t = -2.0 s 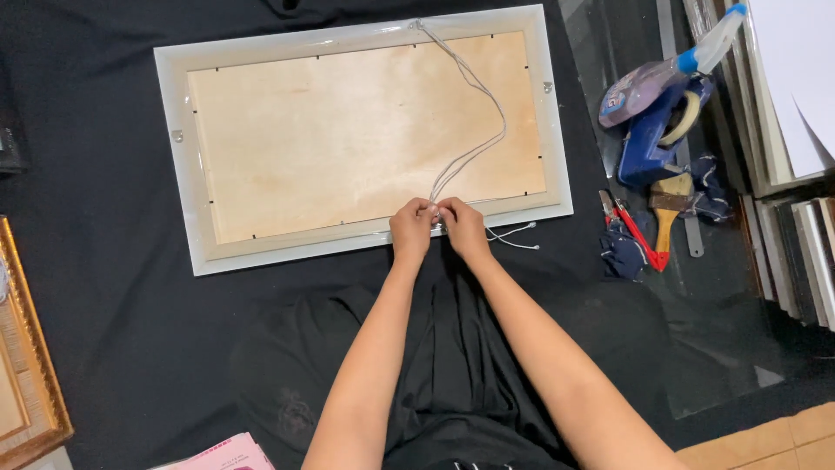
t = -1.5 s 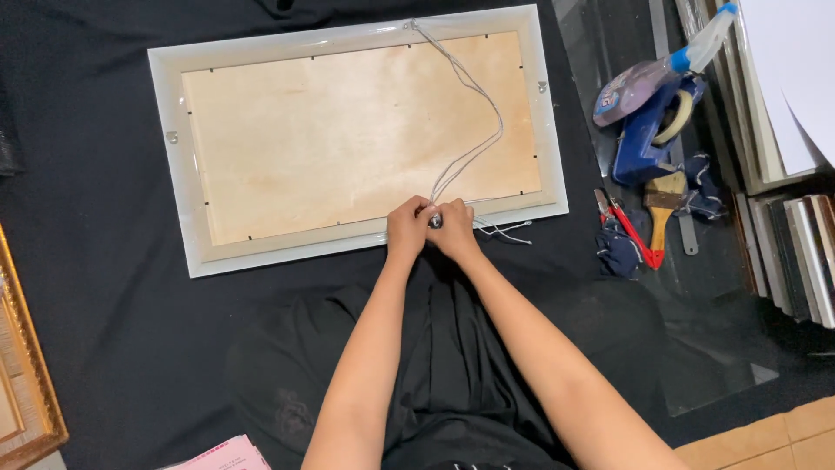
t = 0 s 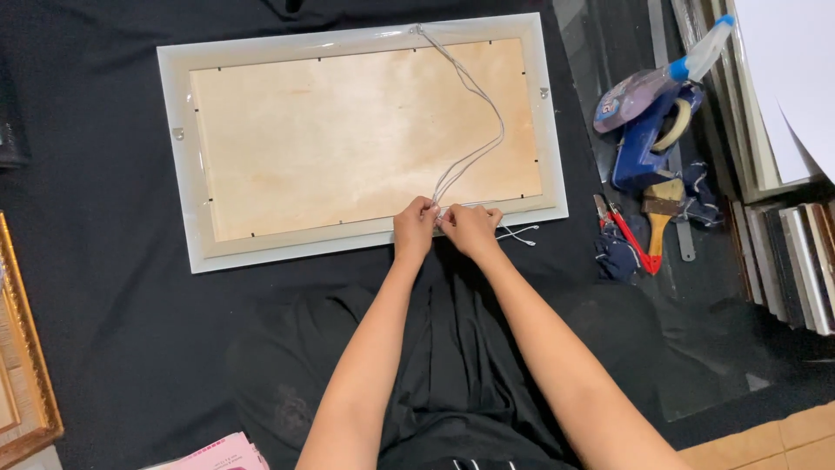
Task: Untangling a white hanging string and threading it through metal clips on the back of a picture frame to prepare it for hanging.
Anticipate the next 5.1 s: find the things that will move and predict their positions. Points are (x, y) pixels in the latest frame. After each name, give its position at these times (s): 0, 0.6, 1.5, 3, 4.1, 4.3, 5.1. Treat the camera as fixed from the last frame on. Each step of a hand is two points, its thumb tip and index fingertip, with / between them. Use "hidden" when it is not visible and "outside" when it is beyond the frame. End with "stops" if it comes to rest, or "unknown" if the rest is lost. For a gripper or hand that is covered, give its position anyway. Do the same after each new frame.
right hand: (445, 225)/(448, 226) (448, 218)/(450, 216) (442, 221)/(440, 218) (461, 230)/(461, 209) (447, 217)/(448, 216) (448, 220)/(454, 207) (438, 227)/(448, 224)

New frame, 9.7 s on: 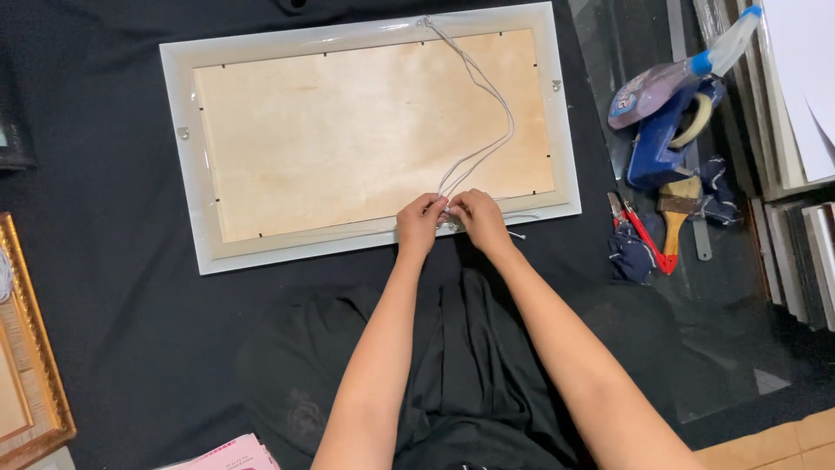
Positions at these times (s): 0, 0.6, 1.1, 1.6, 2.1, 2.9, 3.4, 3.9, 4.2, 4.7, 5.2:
white hanging string: (505, 137) (502, 140) (506, 137) (503, 137) (500, 137) (495, 140) (486, 139) stops
right hand: (452, 210)/(453, 207) (448, 217)/(445, 212) (440, 223)/(454, 225) (452, 221)/(458, 218) (457, 225)/(451, 223) (492, 223)/(507, 239) (447, 220)/(450, 218) (442, 214)/(451, 212) (444, 221)/(440, 217) (445, 226)/(445, 219) (453, 222)/(451, 227)

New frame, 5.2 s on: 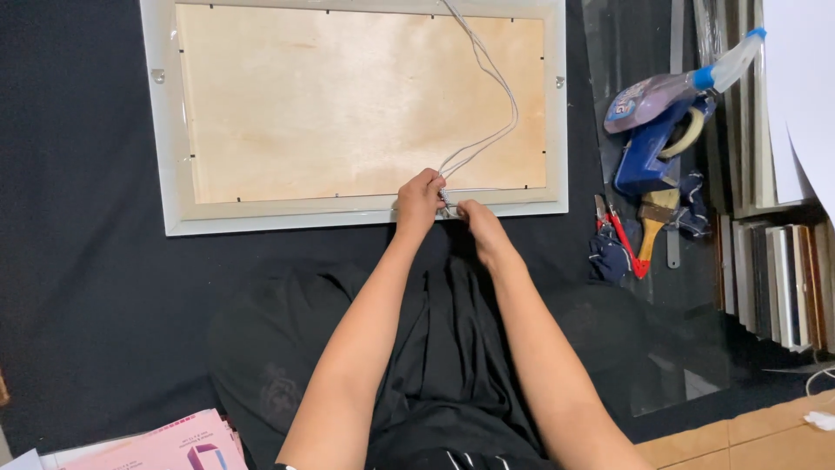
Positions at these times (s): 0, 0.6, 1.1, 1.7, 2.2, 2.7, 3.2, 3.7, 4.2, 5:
white hanging string: (508, 129) (511, 128) (512, 128) (518, 128) (520, 120) (526, 116) (523, 121) (526, 120) (529, 119) (510, 125)
left hand: (441, 179)/(443, 184) (439, 179)/(443, 182) (445, 180)/(447, 185) (448, 181)/(449, 186) (438, 190)/(447, 182) (449, 201)/(442, 191) (437, 203)/(431, 197) (436, 194)/(434, 203) (455, 224)/(450, 210) (450, 186)/(449, 179)
right hand: (457, 203)/(454, 208) (449, 207)/(451, 199) (451, 199)/(457, 195) (463, 209)/(448, 207) (450, 196)/(450, 194) stops

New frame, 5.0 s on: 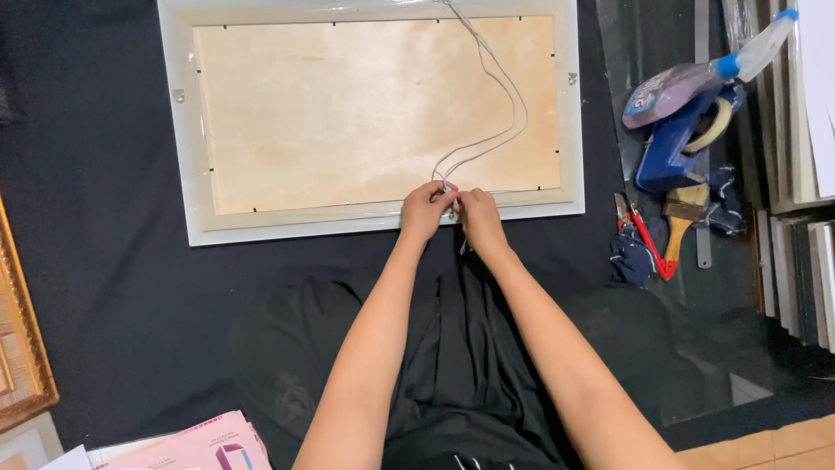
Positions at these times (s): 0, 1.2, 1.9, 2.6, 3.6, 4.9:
left hand: (455, 197)/(454, 189) (453, 192)/(452, 192) (453, 192)/(452, 190) (446, 179)/(455, 181) (454, 201)/(454, 194) (451, 197)/(455, 195)
right hand: (451, 206)/(454, 200) (460, 216)/(462, 211) (456, 210)/(459, 205) (458, 202)/(461, 199) (456, 209)/(459, 208) (466, 216)/(460, 222)

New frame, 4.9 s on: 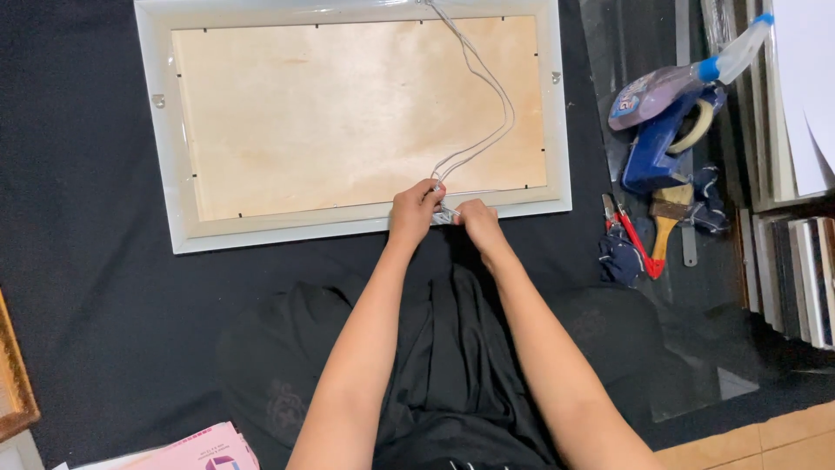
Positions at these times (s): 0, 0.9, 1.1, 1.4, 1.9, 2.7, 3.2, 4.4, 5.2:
right hand: (457, 212)/(451, 218) (456, 206)/(451, 206) (450, 203)/(453, 205) (447, 200)/(458, 191) (445, 219)/(446, 214) (446, 217)/(452, 220) (441, 226)/(452, 192) (448, 209)/(450, 205) (456, 200)/(453, 198)

